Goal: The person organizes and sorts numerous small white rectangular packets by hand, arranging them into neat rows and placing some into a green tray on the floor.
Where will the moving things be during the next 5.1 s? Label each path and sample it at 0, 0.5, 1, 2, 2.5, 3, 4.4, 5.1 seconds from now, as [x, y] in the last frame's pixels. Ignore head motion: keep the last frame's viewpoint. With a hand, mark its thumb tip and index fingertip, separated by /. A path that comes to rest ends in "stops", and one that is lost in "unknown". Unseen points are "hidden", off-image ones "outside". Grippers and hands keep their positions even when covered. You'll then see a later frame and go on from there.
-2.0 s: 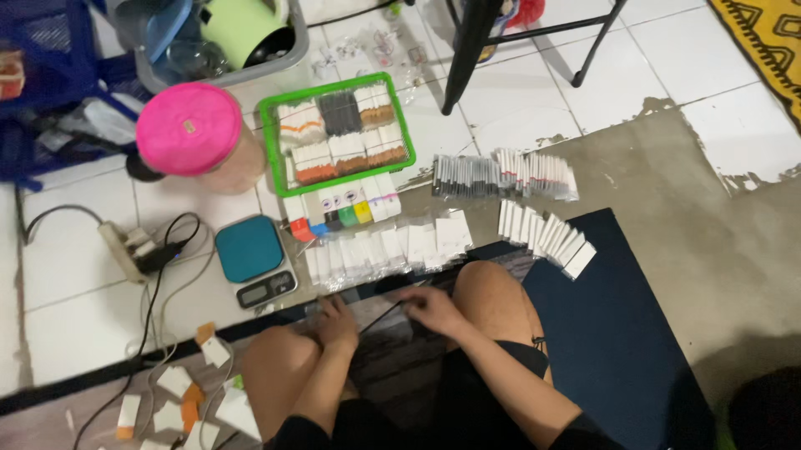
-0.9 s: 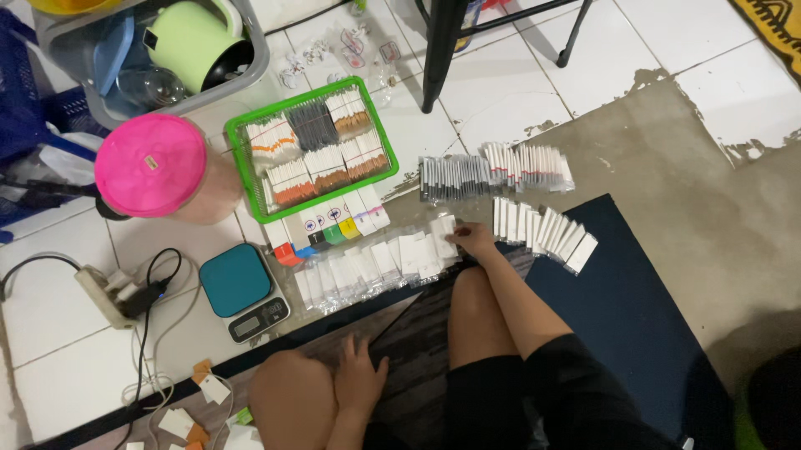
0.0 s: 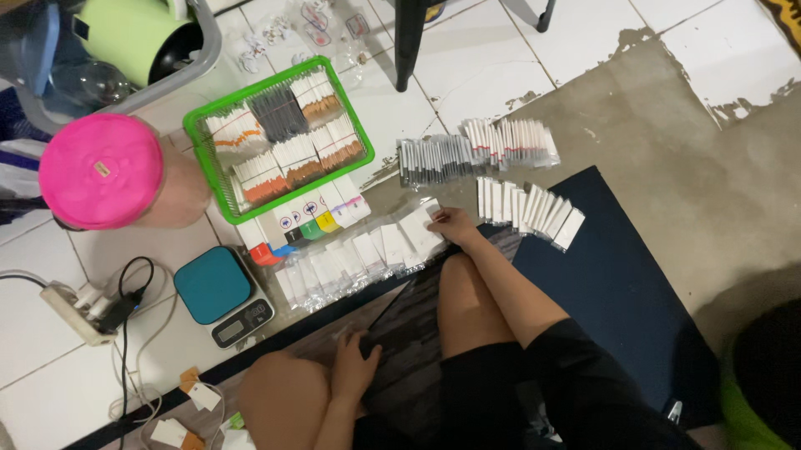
white packet in clear sleeve: [422, 229] [434, 218] [426, 316] [375, 430] outside [353, 449] [341, 449] [336, 447]
small metal and pink stapler: [673, 413] [673, 413] [673, 413] [673, 413] [673, 413] [674, 444] [392, 405] [426, 425]
left hand: [379, 344]/[368, 333] [378, 344]/[368, 335] [389, 345]/[377, 317] [343, 418]/[348, 410] outside/[393, 449] outside [320, 437]/[323, 426] [304, 431]/[312, 418]
right hand: [427, 224]/[433, 223] [429, 219]/[448, 223] [426, 314]/[415, 298] [396, 390]/[387, 385] [435, 432]/[425, 433] [653, 385]/[676, 401] [368, 398]/[366, 393] [405, 359]/[389, 370]

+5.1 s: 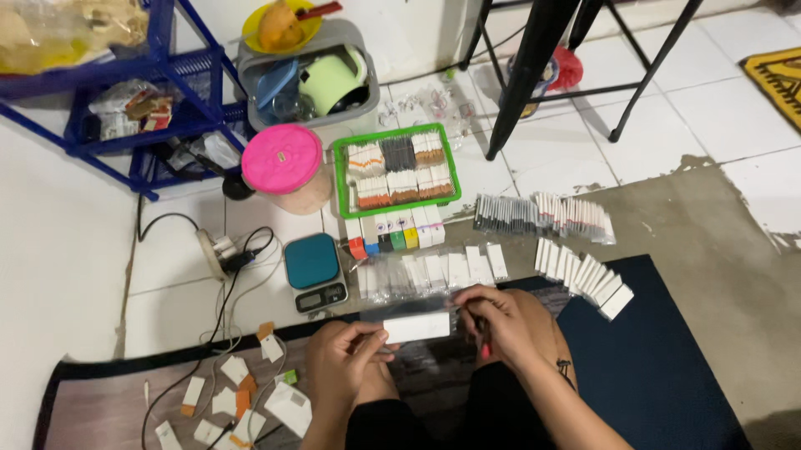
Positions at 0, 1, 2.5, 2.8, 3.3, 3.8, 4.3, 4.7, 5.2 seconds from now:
white packet in clear sleeve: [417, 326] [435, 357] [427, 314] [431, 312] [424, 300] [432, 323] [435, 345] [440, 354] [433, 340]
small metal and pink stapler: [482, 333] [508, 353] [496, 354] [490, 357] [490, 355] [517, 338] [506, 326] [506, 338] [502, 318]
left hand: [384, 333]/[389, 331] [409, 354]/[409, 352] [439, 307]/[445, 303] [420, 302]/[423, 310] [401, 296]/[399, 284] [427, 308]/[427, 307] [433, 315]/[431, 306] [438, 325]/[442, 334] [433, 320]/[427, 326]
right hand: [470, 302]/[458, 304] [459, 342]/[451, 333] [447, 326]/[433, 320] [446, 327]/[434, 326] [457, 335]/[457, 301] [481, 325]/[470, 316] [443, 308]/[442, 303] [440, 325]/[443, 327] [439, 309]/[452, 304]

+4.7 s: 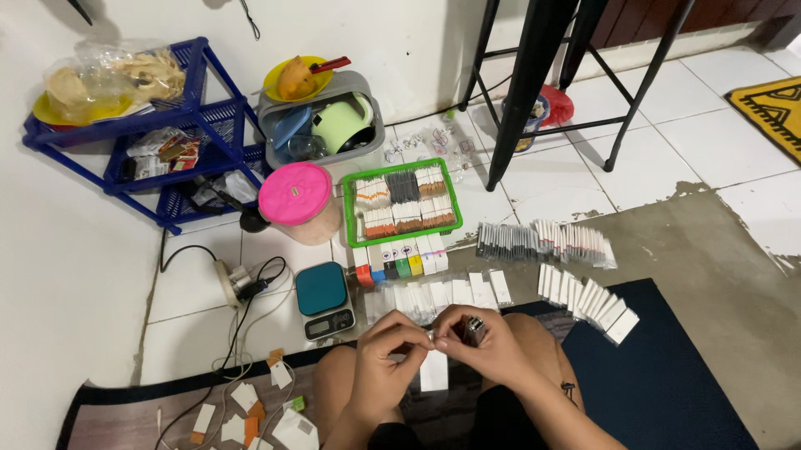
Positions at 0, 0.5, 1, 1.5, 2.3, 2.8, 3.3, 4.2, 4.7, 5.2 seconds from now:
white packet in clear sleeve: [433, 365] [429, 355] [427, 351] [433, 352] [443, 343] [441, 346] [436, 346] [462, 342] [591, 323] [635, 323]
small metal and pink stapler: [474, 330] [473, 317] [473, 321] [468, 314] [487, 304] [485, 306] [474, 321] [510, 304] [603, 350] [642, 351]
left hand: [431, 338]/[435, 345] [429, 337]/[423, 342] [424, 329]/[428, 335] [431, 332]/[431, 334] [440, 335]/[438, 333] [437, 334]/[437, 333] [446, 336]/[444, 336] [452, 334]/[459, 325] [526, 327]/[506, 306] [410, 356]/[407, 351]
right hand: [433, 337]/[437, 340] [434, 325]/[445, 320] [434, 324]/[437, 312] [428, 323]/[429, 323] [486, 274]/[479, 288] [489, 277]/[490, 283] [492, 285]/[482, 304] [523, 272]/[510, 281] [583, 337]/[595, 331] [627, 342]/[643, 340]

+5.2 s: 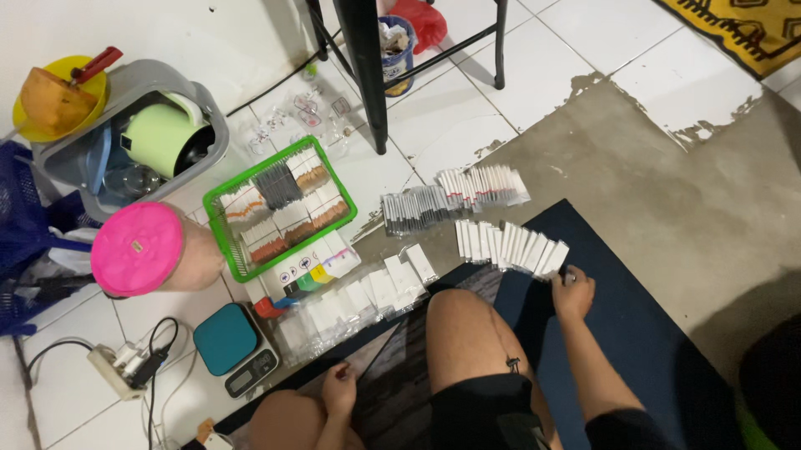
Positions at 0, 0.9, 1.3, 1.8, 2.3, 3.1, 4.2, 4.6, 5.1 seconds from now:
white packet in clear sleeve: [398, 274] [403, 266] [362, 340] [341, 401] [340, 415] [301, 402] [303, 408] outside outside
small metal and pink stapler: [569, 279] [465, 305] [393, 324] [395, 360] [406, 363] [379, 367] [382, 370] [385, 408] [391, 445]
left hand: [351, 367]/[348, 361] [375, 376]/[375, 369] [361, 339]/[366, 325] [340, 379]/[338, 352] [330, 403]/[328, 399] [279, 397]/[283, 391] [285, 399]/[281, 392] outside outside
right hand: [554, 274]/[569, 266] [410, 273]/[417, 272] [372, 335]/[368, 330] [361, 372]/[368, 378] [363, 370]/[373, 369] [337, 363]/[340, 365] [341, 362]/[330, 365] [342, 417]/[332, 419] outside

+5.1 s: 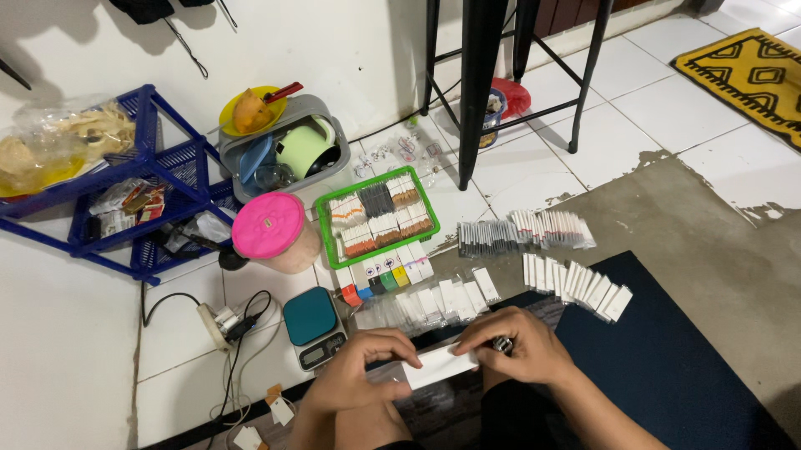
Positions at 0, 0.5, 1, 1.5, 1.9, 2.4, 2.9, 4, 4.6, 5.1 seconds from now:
white packet in clear sleeve: [439, 365] [419, 326] [411, 323] [413, 318] [413, 321] [435, 337] [438, 344] [416, 326] [415, 326] [425, 335]
small metal and pink stapler: [502, 345] [476, 324] [466, 331] [468, 340] [464, 350] [472, 316] [473, 305] [464, 304] [463, 312] [462, 301]
left hand: [414, 391]/[421, 367] [417, 325]/[413, 328] [418, 317]/[419, 315] [385, 314]/[393, 310] [388, 313]/[386, 318] [427, 321]/[426, 317] [424, 315]/[424, 311] [412, 311]/[414, 304] [414, 310]/[413, 310] [425, 315]/[424, 312]
right hand: [470, 351]/[452, 355] [441, 324]/[442, 322] [431, 330]/[426, 324] [433, 333]/[428, 323] [433, 340]/[427, 329] [435, 321]/[428, 306] [435, 309]/[433, 306] [426, 302]/[424, 286] [428, 297]/[430, 305] [420, 302]/[423, 303]

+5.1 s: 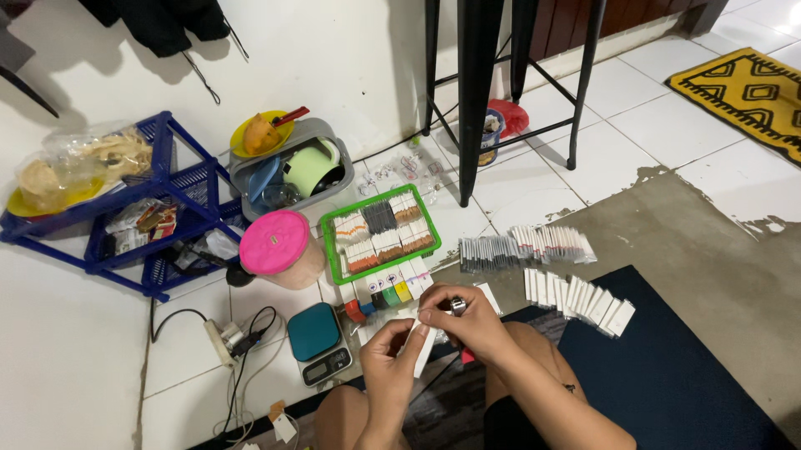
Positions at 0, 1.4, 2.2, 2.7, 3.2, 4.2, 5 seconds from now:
white packet in clear sleeve: [424, 346] [419, 342] [436, 337] [448, 348] [505, 324] [639, 303] [639, 303]
small metal and pink stapler: [459, 312] [469, 318] [465, 306] [479, 305] [541, 361] [561, 309] [535, 316]
left hand: [424, 327]/[424, 324] [435, 331]/[429, 329] [444, 329]/[443, 325] [442, 334]/[450, 331] [503, 322]/[490, 314] [447, 334]/[446, 341] [475, 307]/[469, 306]
right hand: [418, 313]/[422, 314] [486, 280]/[479, 284] [482, 256]/[473, 252] [500, 257]/[484, 257] [512, 330]/[508, 330] [545, 302]/[549, 298] [508, 304]/[504, 293]

